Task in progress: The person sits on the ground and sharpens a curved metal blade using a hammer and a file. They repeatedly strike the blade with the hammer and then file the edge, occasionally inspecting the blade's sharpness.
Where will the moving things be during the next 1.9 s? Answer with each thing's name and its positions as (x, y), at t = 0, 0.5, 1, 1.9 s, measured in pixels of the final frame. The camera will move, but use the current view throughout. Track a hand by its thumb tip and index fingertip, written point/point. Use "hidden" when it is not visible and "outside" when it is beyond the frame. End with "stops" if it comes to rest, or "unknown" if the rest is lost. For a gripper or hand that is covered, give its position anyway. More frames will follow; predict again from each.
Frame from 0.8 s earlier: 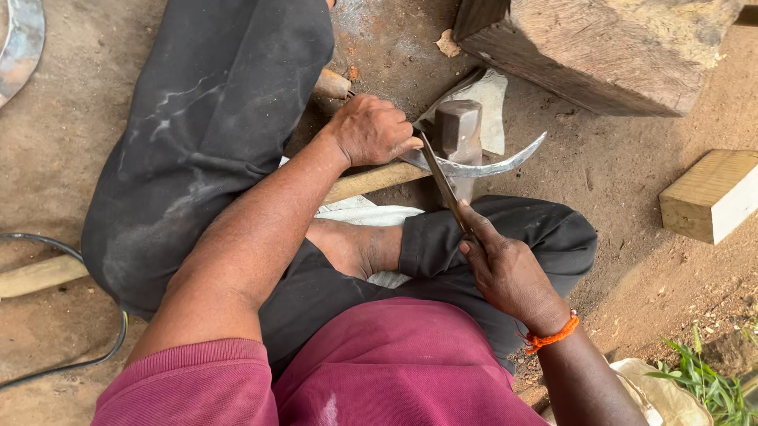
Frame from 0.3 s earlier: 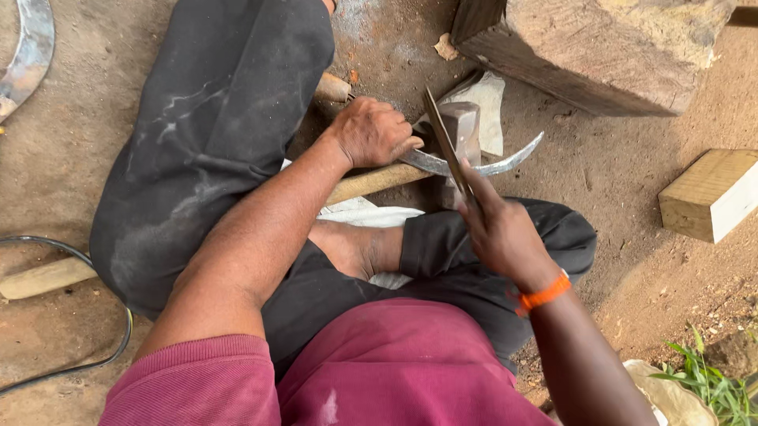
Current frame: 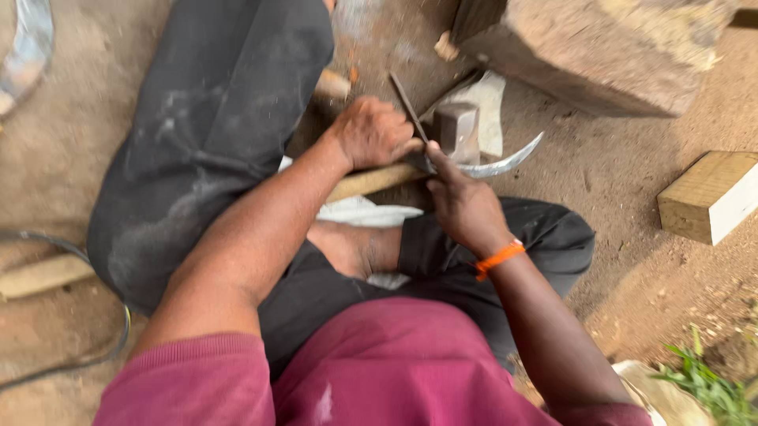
curved sickle blade with wooden handle: (419, 160) (397, 139) (415, 145) (402, 139)
long metal file: (420, 131) (470, 146) (478, 156) (487, 164)
left hand: (419, 150)/(398, 144) (412, 113)/(387, 107) (428, 135)/(400, 120) (414, 116)/(393, 107)
right hand: (432, 187)/(433, 138) (485, 218)/(494, 177) (494, 223)/(503, 179) (503, 228)/(510, 188)

